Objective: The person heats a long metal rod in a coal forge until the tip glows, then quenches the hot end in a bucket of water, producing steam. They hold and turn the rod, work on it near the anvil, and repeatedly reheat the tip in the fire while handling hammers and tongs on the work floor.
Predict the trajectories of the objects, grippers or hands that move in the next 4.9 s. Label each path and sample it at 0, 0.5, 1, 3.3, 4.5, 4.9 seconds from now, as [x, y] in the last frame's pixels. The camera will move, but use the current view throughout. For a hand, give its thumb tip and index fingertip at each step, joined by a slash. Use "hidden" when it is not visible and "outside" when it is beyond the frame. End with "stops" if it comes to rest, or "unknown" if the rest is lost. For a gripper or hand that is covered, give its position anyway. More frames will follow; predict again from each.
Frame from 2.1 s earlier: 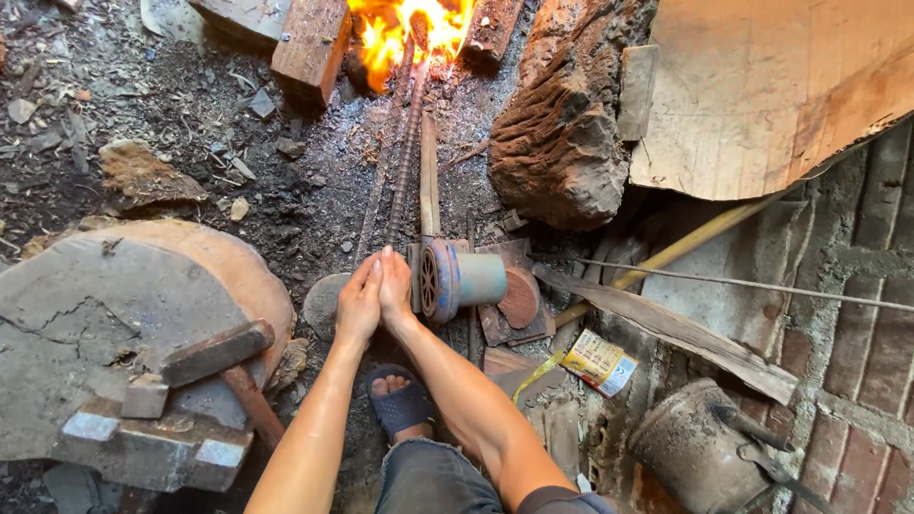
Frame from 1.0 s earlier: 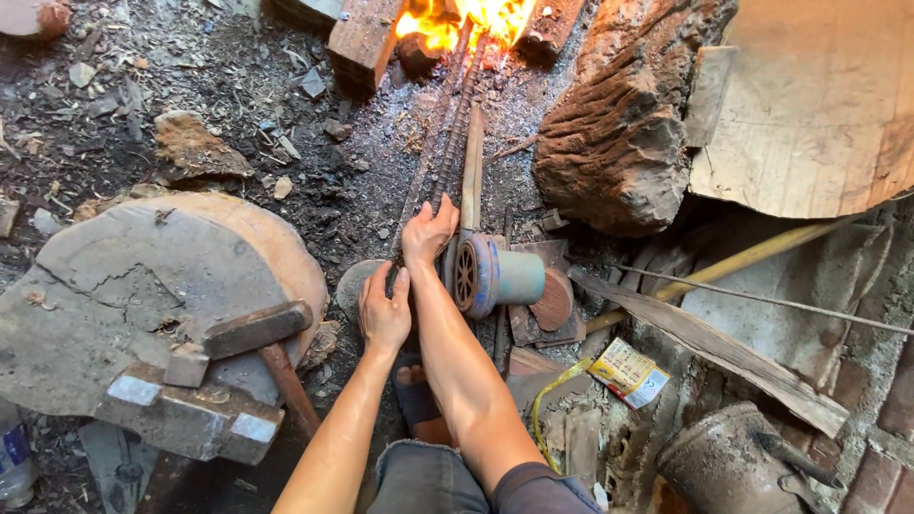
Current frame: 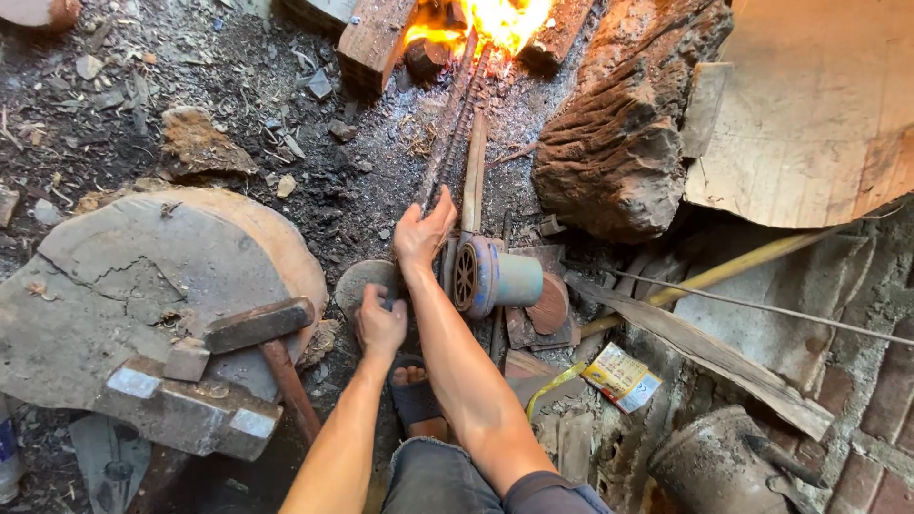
long rebar rod with a flattened tip: [436, 164] [414, 235] [16, 417] outside outside outside
left hand: [396, 301]/[384, 290] [371, 391]/[359, 369] outside unknown
right hand: [415, 202]/[447, 182] [413, 233]/[395, 234] outside unknown

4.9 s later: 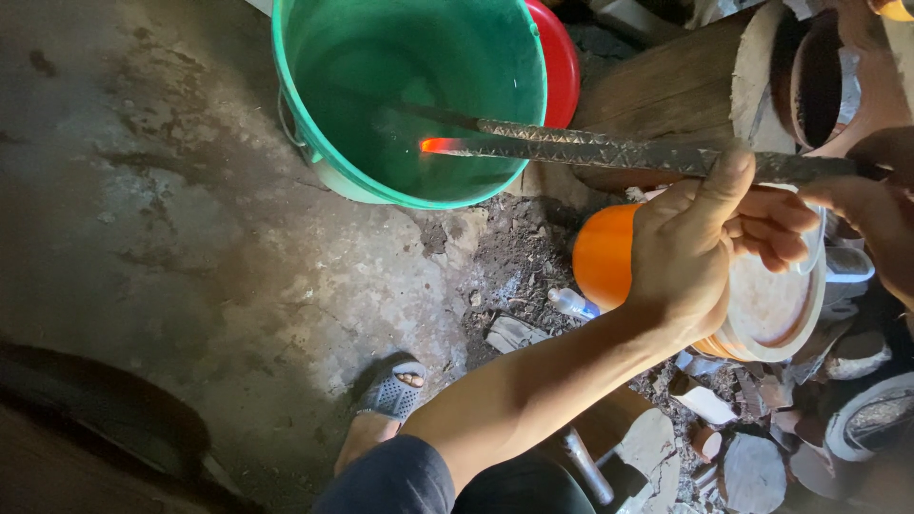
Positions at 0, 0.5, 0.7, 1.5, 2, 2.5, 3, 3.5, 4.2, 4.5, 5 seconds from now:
long rebar rod with a flattened tip: [678, 158] [672, 187] [681, 196] [715, 427] [687, 434] [787, 386] [696, 378] [717, 392] [726, 390] [742, 414] [732, 409]
left hand: [724, 175]/[783, 228] [739, 213]/[761, 266] [835, 341]/[808, 364] [667, 398]/[650, 376] [659, 403]/[647, 372] outside/[770, 481] [826, 507]/[807, 499] outside [846, 502]/[800, 502] [850, 504]/[837, 484] [854, 512]/[837, 488]

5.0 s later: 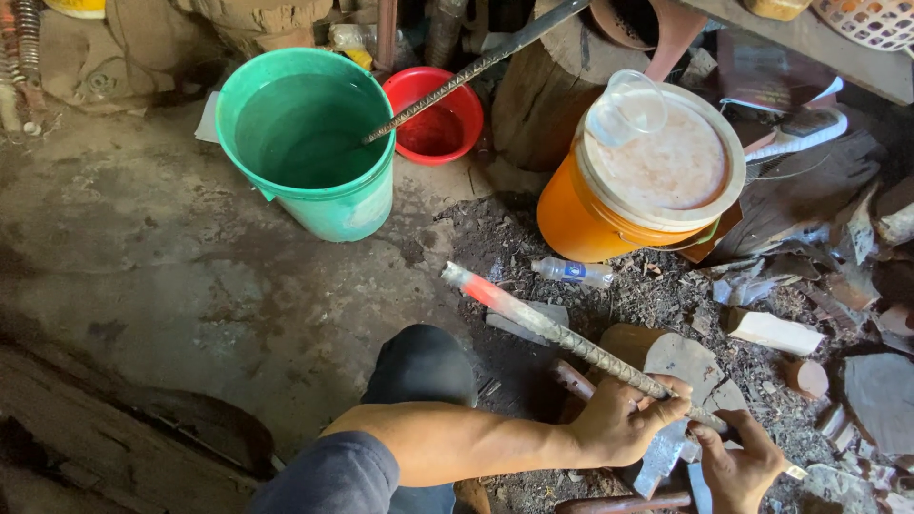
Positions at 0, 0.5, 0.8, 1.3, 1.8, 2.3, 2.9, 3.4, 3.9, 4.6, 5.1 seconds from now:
long rebar rod with a flattened tip: [614, 367] [612, 368] [610, 373] [605, 377] [607, 376] [617, 380] [637, 389] stops
left hand: [684, 410]/[683, 399] [686, 413]/[686, 400] [684, 416]/[685, 397] [680, 417]/[682, 393] [676, 415]/[676, 387] [681, 420]/[675, 404] [694, 432]/[683, 428] [692, 430]/[680, 428] [692, 423]/[669, 429] [703, 436]/[659, 438] [695, 434]/[650, 433]
right hand: [695, 423]/[713, 417] [693, 422]/[708, 418] [688, 422]/[703, 416] [680, 418]/[696, 412] [674, 414]/[690, 406] [676, 415]/[689, 403] [687, 423]/[685, 408] [687, 423]/[676, 408] [693, 424]/[667, 423] [694, 432]/[680, 430] [683, 427]/[658, 429]

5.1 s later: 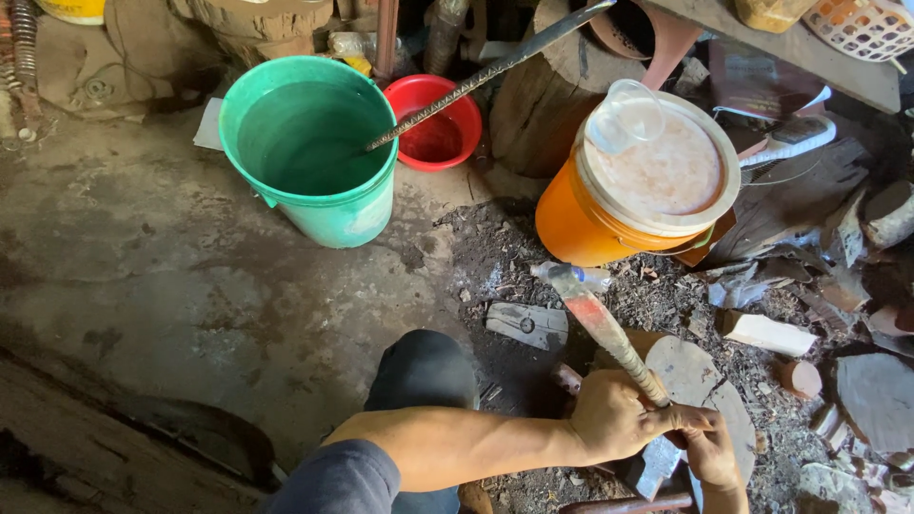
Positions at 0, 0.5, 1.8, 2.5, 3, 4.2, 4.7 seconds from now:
long rebar rod with a flattened tip: [643, 376] [640, 378] [603, 373] [593, 373] [590, 376] [585, 380] [594, 382]
left hand: [697, 424]/[652, 424] [692, 428]/[630, 432] [674, 415]/[661, 401] [670, 413]/[660, 401] [665, 412]/[656, 399] [664, 410]/[657, 403] [670, 420]/[655, 406]
right hand: [684, 418]/[659, 421] [684, 419]/[668, 418] [672, 416]/[678, 406] stops

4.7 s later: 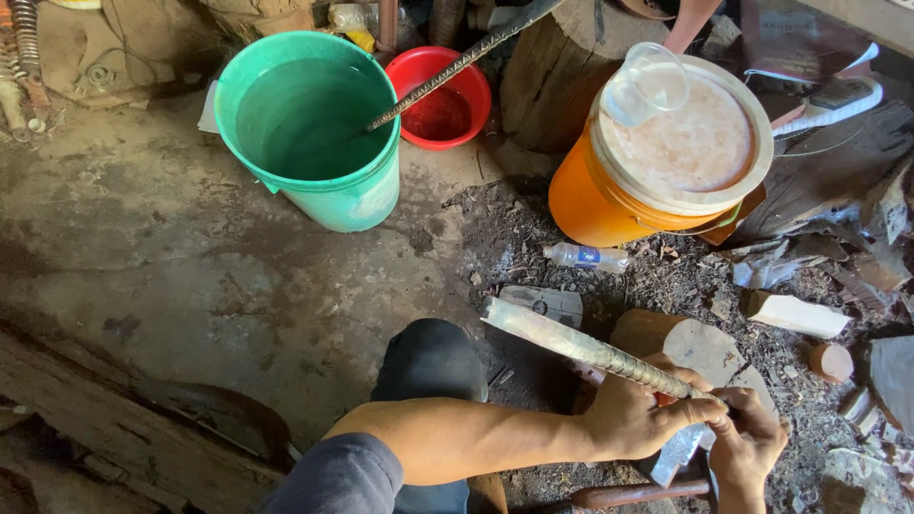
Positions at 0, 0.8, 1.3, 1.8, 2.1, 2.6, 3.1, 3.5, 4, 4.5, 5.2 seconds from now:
right hand: [711, 408]/[713, 400] [706, 411]/[706, 397] [706, 411]/[716, 402] [711, 412]/[727, 404] stops

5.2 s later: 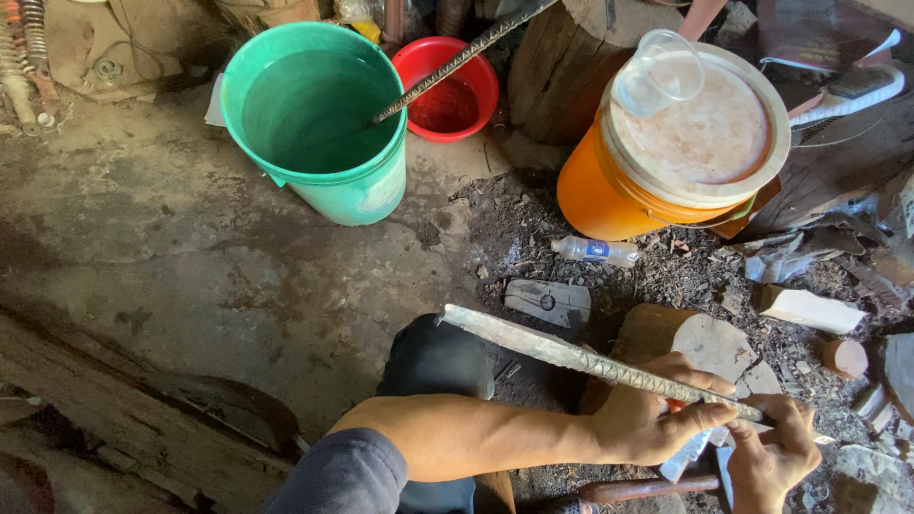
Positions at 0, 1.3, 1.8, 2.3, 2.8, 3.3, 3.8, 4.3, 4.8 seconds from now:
left hand: [726, 421]/[719, 400] [723, 418]/[716, 400] [724, 421]/[718, 405] [726, 423]/[722, 409] [725, 424]/[721, 410] [723, 426]/[719, 412] [724, 429]/[722, 414] [727, 430]/[723, 413] [731, 443]/[725, 417]

